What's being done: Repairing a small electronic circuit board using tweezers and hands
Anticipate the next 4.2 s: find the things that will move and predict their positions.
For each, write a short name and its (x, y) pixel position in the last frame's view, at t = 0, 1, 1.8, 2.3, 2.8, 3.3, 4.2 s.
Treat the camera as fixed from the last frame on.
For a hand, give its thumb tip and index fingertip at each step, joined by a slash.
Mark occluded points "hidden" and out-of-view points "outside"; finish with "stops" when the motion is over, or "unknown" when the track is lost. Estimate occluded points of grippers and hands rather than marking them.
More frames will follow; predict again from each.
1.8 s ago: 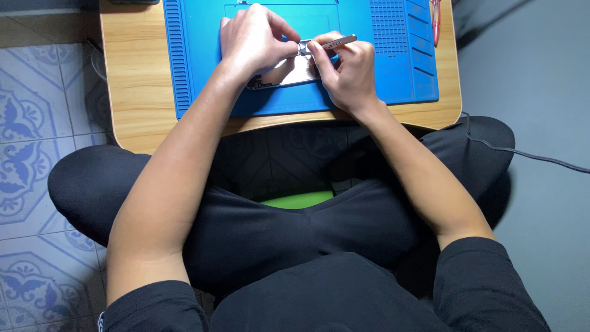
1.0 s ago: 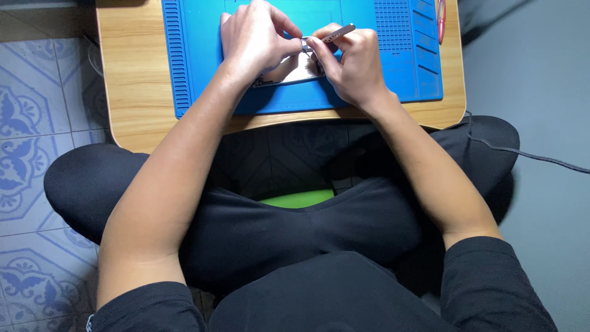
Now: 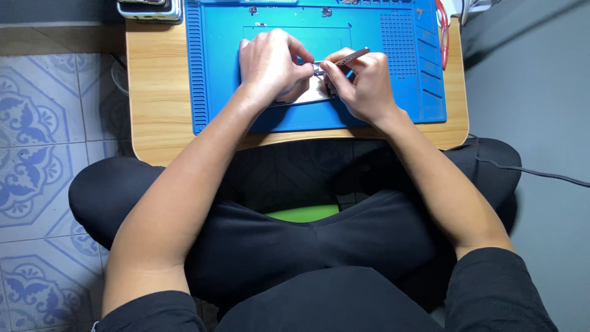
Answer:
metal tweezers: (348, 58) (344, 67) (341, 60) (351, 59) (375, 61) (364, 58) hidden
left hand: (316, 66)/(310, 61) (315, 65)/(310, 61) (323, 59)/(312, 57) (319, 61)/(311, 57) (312, 60)/(310, 57) (318, 51)/(315, 48) (318, 58)/(316, 60)
right hand: (324, 62)/(323, 66) (322, 68)/(323, 69) (322, 62)/(324, 64) (328, 57)/(330, 60) (354, 44)/(349, 40) (369, 31)/outside (356, 57)/(356, 54)

